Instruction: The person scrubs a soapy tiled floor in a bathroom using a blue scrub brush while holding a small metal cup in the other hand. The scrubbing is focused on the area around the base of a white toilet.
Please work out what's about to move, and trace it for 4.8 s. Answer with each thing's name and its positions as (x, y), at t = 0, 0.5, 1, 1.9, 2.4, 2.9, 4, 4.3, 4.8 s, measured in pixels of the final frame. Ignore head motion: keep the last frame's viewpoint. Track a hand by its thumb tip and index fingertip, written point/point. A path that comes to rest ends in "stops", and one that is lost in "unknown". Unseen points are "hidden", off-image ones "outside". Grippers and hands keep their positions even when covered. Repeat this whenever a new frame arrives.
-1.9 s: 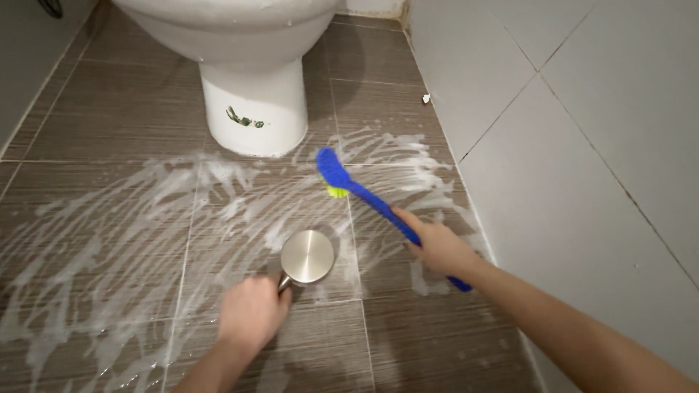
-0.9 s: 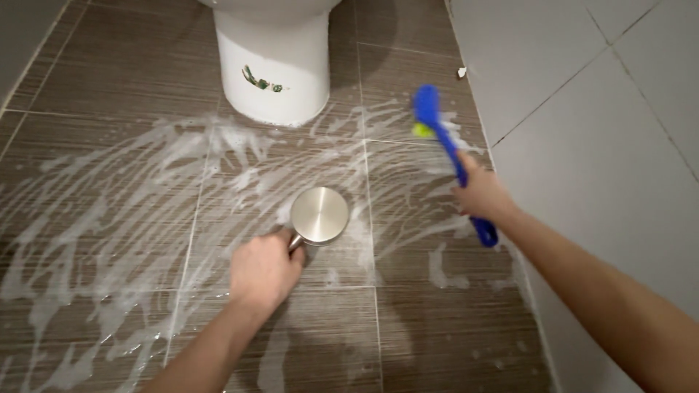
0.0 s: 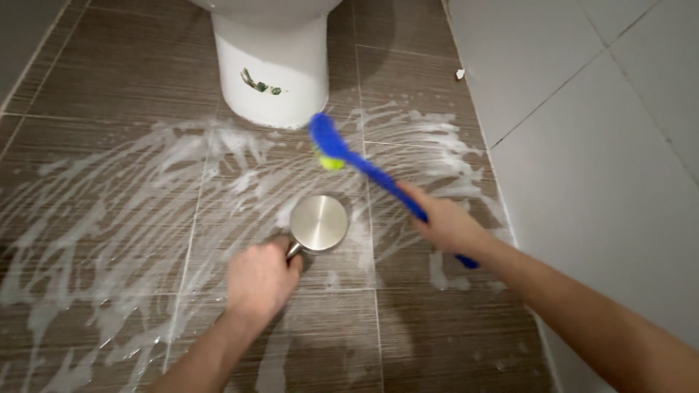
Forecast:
blue long-handled scrub brush: (384, 181) (377, 178) (376, 181) (455, 185) (457, 200) (409, 231) (314, 250) (308, 246) (289, 218)
round metal handheld shower head: (316, 226) (309, 231) (306, 229) (303, 241) (292, 249) (264, 248) (162, 310) (157, 314) (143, 311)
left hand: (299, 262)/(289, 260) (290, 263)/(282, 263) (289, 260)/(279, 261) (278, 269)/(268, 270) (264, 278)/(258, 268) (237, 277)/(233, 274) (134, 356)/(125, 358) (127, 363)/(123, 363) (120, 363)/(111, 368)
right hand: (415, 224)/(398, 183) (404, 220)/(387, 177) (406, 218)/(386, 178) (470, 223)/(462, 181) (473, 237)/(466, 197) (439, 273)/(424, 230) (379, 277)/(333, 244) (346, 291)/(319, 244) (315, 257)/(297, 212)

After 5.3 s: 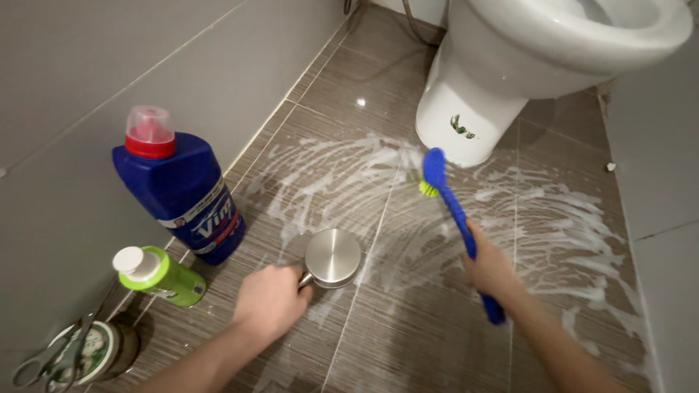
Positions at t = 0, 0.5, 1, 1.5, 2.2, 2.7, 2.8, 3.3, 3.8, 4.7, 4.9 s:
blue long-handled scrub brush: (460, 221) (462, 226) (440, 236) (408, 252) (426, 228) (398, 244) (419, 223) (412, 250) (455, 273) (497, 242) (463, 235)
round metal handheld shower head: (330, 260) (335, 261) (333, 252) (334, 252) (333, 258) (335, 267) (335, 264) (338, 266) (354, 273) (354, 267) (361, 269)
left hand: (305, 288)/(297, 290) (311, 287)/(303, 287) (310, 279)/(302, 284) (311, 279)/(306, 281) (309, 284)/(304, 289) (312, 293)/(305, 296) (311, 290)/(304, 293) (310, 294)/(311, 300) (330, 297)/(318, 300) (331, 292)/(322, 293) (337, 293)/(329, 296)
right hand: (466, 255)/(469, 221) (473, 266)/(473, 227) (458, 276)/(453, 239) (439, 299)/(422, 254) (444, 268)/(440, 231) (434, 290)/(411, 246) (443, 264)/(433, 225) (442, 299)/(425, 253) (477, 324)/(471, 278) (500, 281)/(504, 240) (476, 274)/(470, 230)

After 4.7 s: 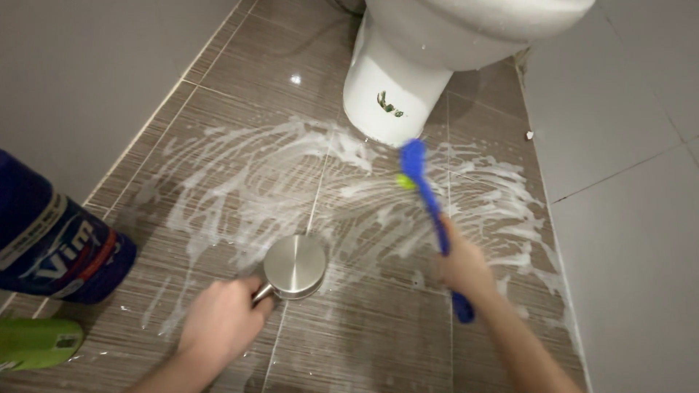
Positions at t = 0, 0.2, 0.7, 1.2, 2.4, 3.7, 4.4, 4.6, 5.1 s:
blue long-handled scrub brush: (436, 219) (403, 217) (402, 210) (451, 220) (456, 258) (350, 237) (340, 223) (381, 192) (381, 186)
round metal handheld shower head: (292, 267) (300, 269) (295, 265) (289, 268) (272, 264) (266, 265) stops
left hand: (267, 301)/(258, 303) (274, 301)/(266, 304) (270, 298)/(261, 301) (268, 299)/(258, 302) (249, 299)/(245, 304) (240, 303)/(237, 310) (241, 302)/(236, 309) (236, 304)/(237, 304) (235, 302)/(231, 308)
right hand: (442, 259)/(443, 216) (418, 255)/(410, 210) (414, 251)/(409, 206) (452, 253)/(458, 215) (450, 295)/(463, 256) (377, 285)/(364, 239) (372, 268)/(357, 223) (391, 227)/(390, 189) (389, 219)/(389, 187)

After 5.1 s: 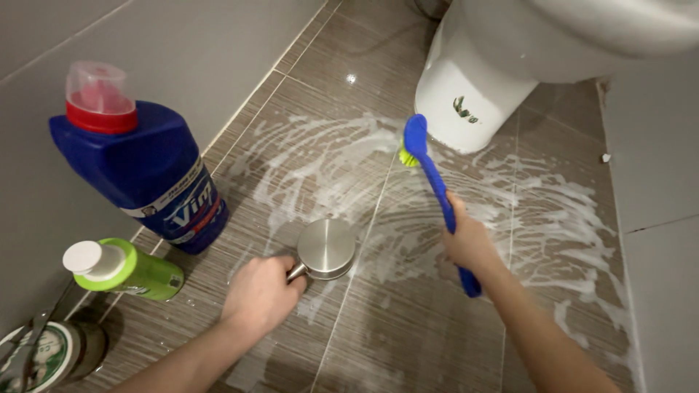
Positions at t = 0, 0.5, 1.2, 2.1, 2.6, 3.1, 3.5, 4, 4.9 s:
blue long-handled scrub brush: (439, 192) (426, 189) (402, 200) (408, 170) (395, 168) (399, 182) (386, 247) (379, 263) (375, 241)
round metal handheld shower head: (323, 250) (322, 253) (325, 255) (320, 254) (319, 252) (317, 255) (317, 255) (315, 262) (318, 268)
left hand: (295, 280)/(290, 285) (292, 287)/(294, 287) (300, 283)/(297, 288) (294, 284)/(290, 290) (292, 283)/(289, 291) (294, 285)/(286, 290) (288, 285)/(291, 292) (291, 291)/(286, 290) (291, 298)/(286, 300)
right hand: (444, 225)/(447, 194) (442, 228)/(432, 189) (422, 248)/(412, 202) (422, 210)/(416, 167) (410, 202)/(405, 168) (418, 223)/(410, 185) (425, 305)/(408, 257) (426, 322)/(399, 271) (414, 282)/(379, 236)

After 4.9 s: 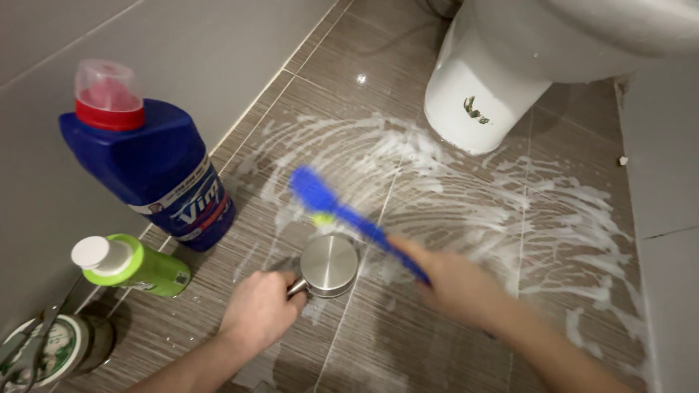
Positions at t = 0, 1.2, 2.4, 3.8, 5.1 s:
blue long-handled scrub brush: (382, 240) (406, 200) (485, 232) (512, 325) (571, 271)
round metal handheld shower head: (325, 266) (327, 271) (329, 274) (374, 274) (462, 281)
left hand: (298, 296)/(292, 297) (300, 299)/(294, 303) (300, 302)/(295, 303) (350, 296)/(342, 293) (449, 328)/(451, 321)
right hand: (422, 283)/(387, 236) (434, 248)/(412, 197) (497, 274)/(492, 231) (571, 390)/(531, 333) (586, 317)/(579, 271)

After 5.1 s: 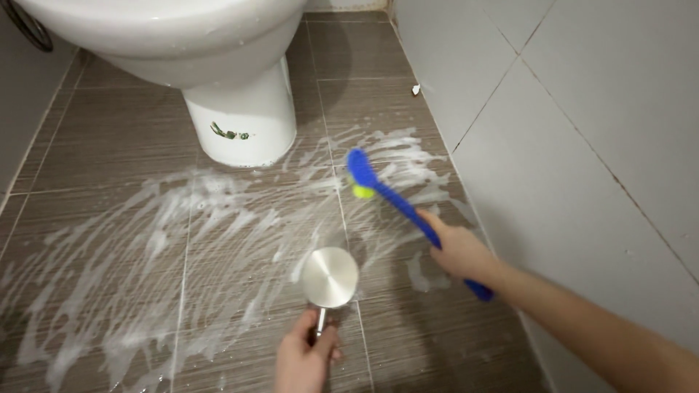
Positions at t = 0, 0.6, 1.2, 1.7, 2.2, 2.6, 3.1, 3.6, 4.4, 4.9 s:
blue long-handled scrub brush: (411, 214) (437, 205) (438, 189) (398, 199) (381, 196) (328, 226) (330, 219) (309, 234) (431, 205) (451, 221)
round metal handheld shower head: (329, 281) (331, 287) (335, 283) (338, 283) (337, 290) (332, 291) (328, 292) (323, 298) (325, 296) (341, 289)
left hand: (334, 332)/(335, 323) (339, 327)/(338, 335) (341, 325)/(344, 326) (345, 326)/(348, 329) (344, 333)/(349, 330) (340, 333)/(340, 339) (334, 336)/(333, 343) (330, 339)/(335, 327) (334, 337)/(337, 341) (348, 331)/(348, 335)
right hand: (437, 247)/(417, 209) (453, 240)/(438, 201) (448, 217)/(443, 185) (422, 227)/(402, 192) (404, 227)/(385, 189) (363, 256)/(338, 223) (356, 249)/(338, 219) (350, 264)/(322, 233) (449, 238)/(437, 199) (471, 260)/(460, 218)

